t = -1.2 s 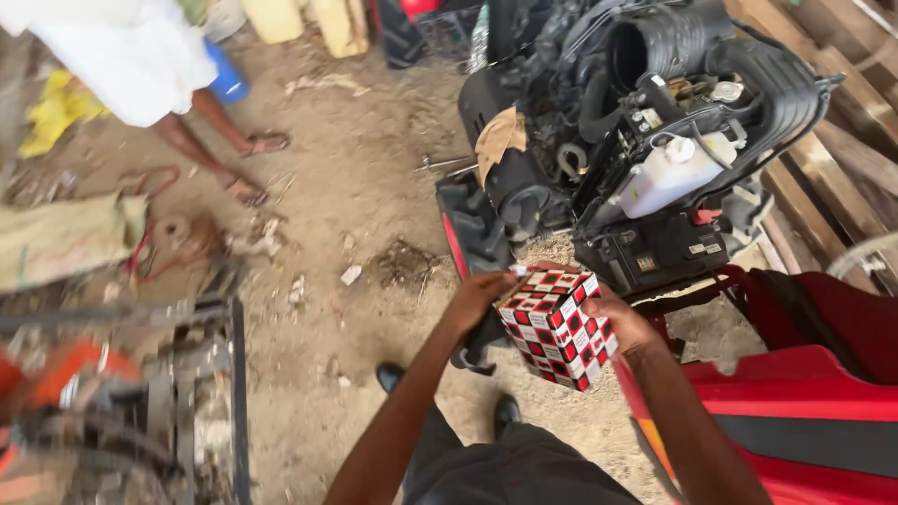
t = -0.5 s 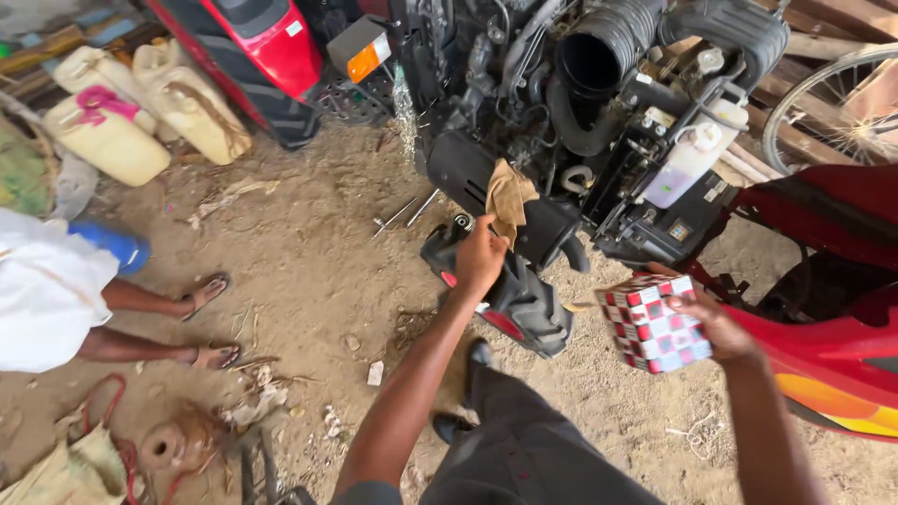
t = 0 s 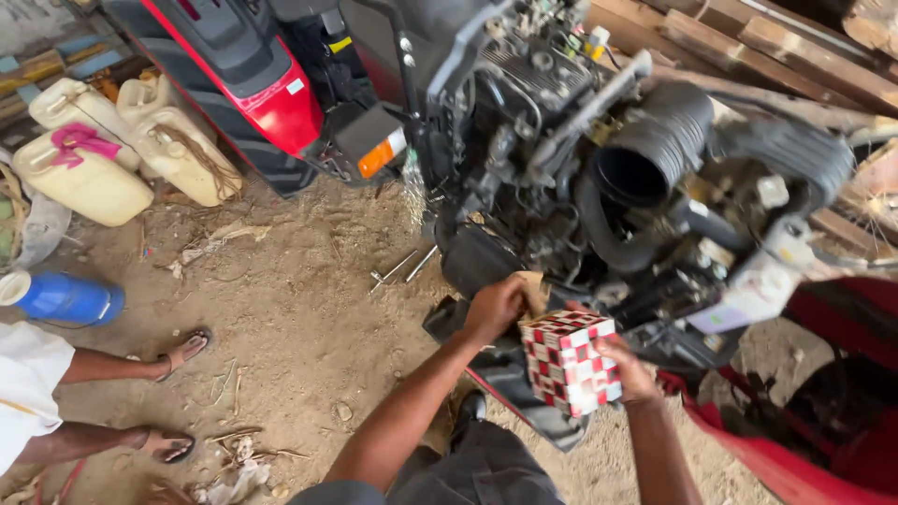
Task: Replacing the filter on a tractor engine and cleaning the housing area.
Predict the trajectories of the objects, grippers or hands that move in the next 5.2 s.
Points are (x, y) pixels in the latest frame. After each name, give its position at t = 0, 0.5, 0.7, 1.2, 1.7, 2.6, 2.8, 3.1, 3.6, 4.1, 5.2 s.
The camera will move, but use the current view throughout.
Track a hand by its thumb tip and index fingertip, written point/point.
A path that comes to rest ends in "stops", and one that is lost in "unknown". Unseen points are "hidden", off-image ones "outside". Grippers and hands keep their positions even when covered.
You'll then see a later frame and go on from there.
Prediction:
red and white checkered filter box: (571, 361) (401, 264) (365, 246) (285, 157) (277, 169) (257, 138) (263, 89) (297, 71) (301, 72) (292, 82) (350, 210)
crumpled brown paper: (530, 290) (390, 218) (354, 219) (329, 120) (329, 92) (334, 128) stops
dark cloth rag: hidden hidden hidden (358, 53) (358, 53) (358, 53) (358, 53) (358, 53) (363, 49) hidden (347, 141)
left hand: (519, 294)/(522, 285) (353, 222)/(379, 218) (326, 209)/(343, 210) (307, 114)/(309, 101) (307, 94)/(311, 88) (229, 121)/(256, 134) (234, 80)/(262, 88) (270, 65)/(294, 72) (275, 62)/(303, 76) (269, 69)/(296, 79) (336, 205)/(354, 217)
right hand: (597, 346)/(575, 313) (415, 236)/(401, 225) (377, 227)/(377, 224) (287, 147)/(323, 148) (268, 164)/(317, 170) (281, 139)/(292, 139) (320, 107)/(322, 106) (355, 83)/(365, 84) (364, 59)/(374, 59) (340, 125)/(340, 121) (354, 218)/(364, 200)

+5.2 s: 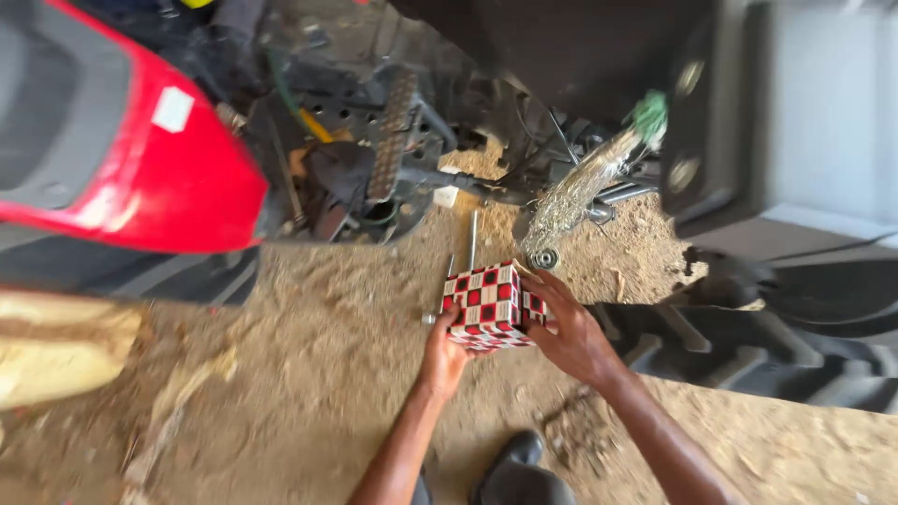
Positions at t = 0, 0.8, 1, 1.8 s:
red and white checkered filter box: (491, 306) (496, 264) (500, 274) (518, 305)
left hand: (449, 310)/(479, 305) (459, 262)/(488, 257) (470, 266)/(493, 263) (507, 305)/(504, 269)
right hand: (532, 322)/(526, 275) (534, 280)/(537, 258) (532, 285)/(539, 267) (515, 297)/(514, 276)

